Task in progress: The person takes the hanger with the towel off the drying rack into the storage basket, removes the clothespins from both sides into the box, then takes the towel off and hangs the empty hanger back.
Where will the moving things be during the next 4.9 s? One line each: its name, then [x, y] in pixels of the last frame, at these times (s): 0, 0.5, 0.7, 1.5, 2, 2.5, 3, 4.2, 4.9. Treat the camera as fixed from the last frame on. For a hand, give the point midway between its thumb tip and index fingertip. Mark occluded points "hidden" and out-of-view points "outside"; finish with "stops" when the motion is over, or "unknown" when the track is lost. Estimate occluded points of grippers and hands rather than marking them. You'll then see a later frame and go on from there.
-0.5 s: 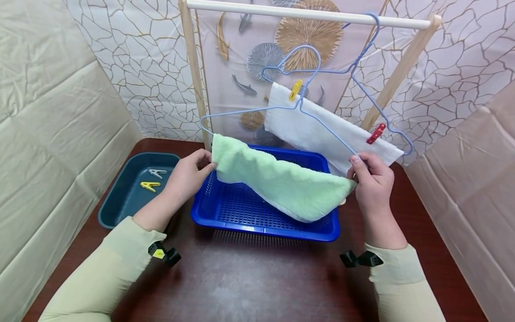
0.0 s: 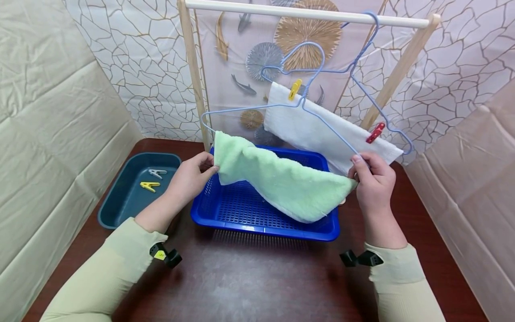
blue wire hanger: [301, 106] [303, 106] [305, 104] [302, 102] [300, 101] [294, 107] [291, 110] stops
left hand: [223, 166] [223, 168] [223, 169] [223, 163] [220, 142] [219, 145] [218, 151] [222, 161] [221, 166]

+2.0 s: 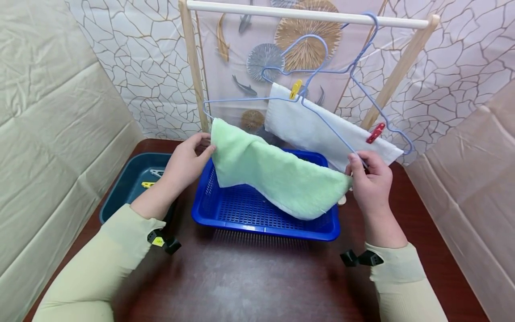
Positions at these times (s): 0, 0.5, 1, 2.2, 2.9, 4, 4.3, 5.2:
blue wire hanger: [300, 101] [294, 107] [291, 110] [292, 112] [292, 111] [295, 109] [296, 108] [301, 101]
left hand: [221, 142] [219, 145] [219, 151] [222, 161] [222, 166] [221, 171] stops

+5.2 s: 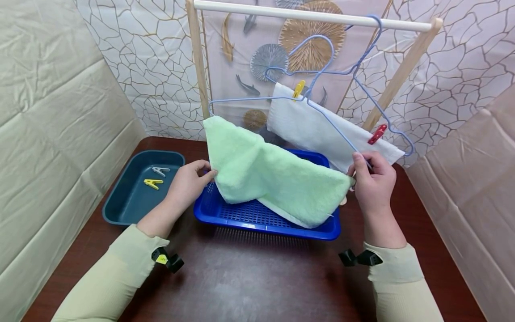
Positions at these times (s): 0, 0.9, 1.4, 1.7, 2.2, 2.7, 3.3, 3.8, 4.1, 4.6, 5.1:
left hand: [221, 171] [214, 147] [210, 132] [212, 133] [213, 136] [215, 142] [217, 149] [217, 153] stops

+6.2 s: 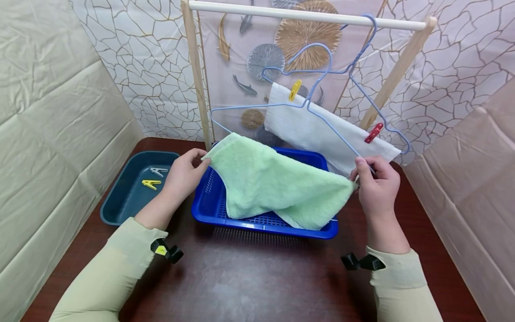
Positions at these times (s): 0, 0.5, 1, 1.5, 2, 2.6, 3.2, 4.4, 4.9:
blue wire hanger: [306, 107] [300, 109] [298, 109] [298, 110] [298, 110] [299, 110] [301, 110] [298, 111] [295, 111]
left hand: [215, 158] [216, 153] [222, 146] [228, 144] [229, 148] [229, 153] [231, 159] [233, 155] [238, 152]

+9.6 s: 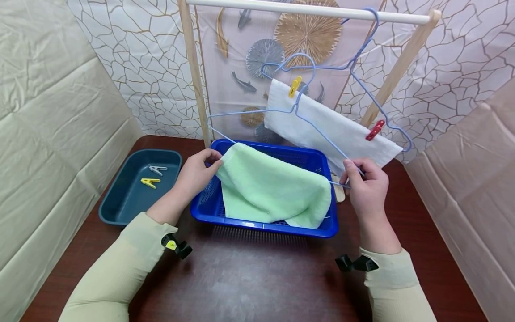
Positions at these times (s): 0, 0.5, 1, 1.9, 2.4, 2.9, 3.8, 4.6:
left hand: [227, 160] [233, 156] [236, 153] [234, 157] [234, 158] [233, 159] [230, 160] [232, 155]

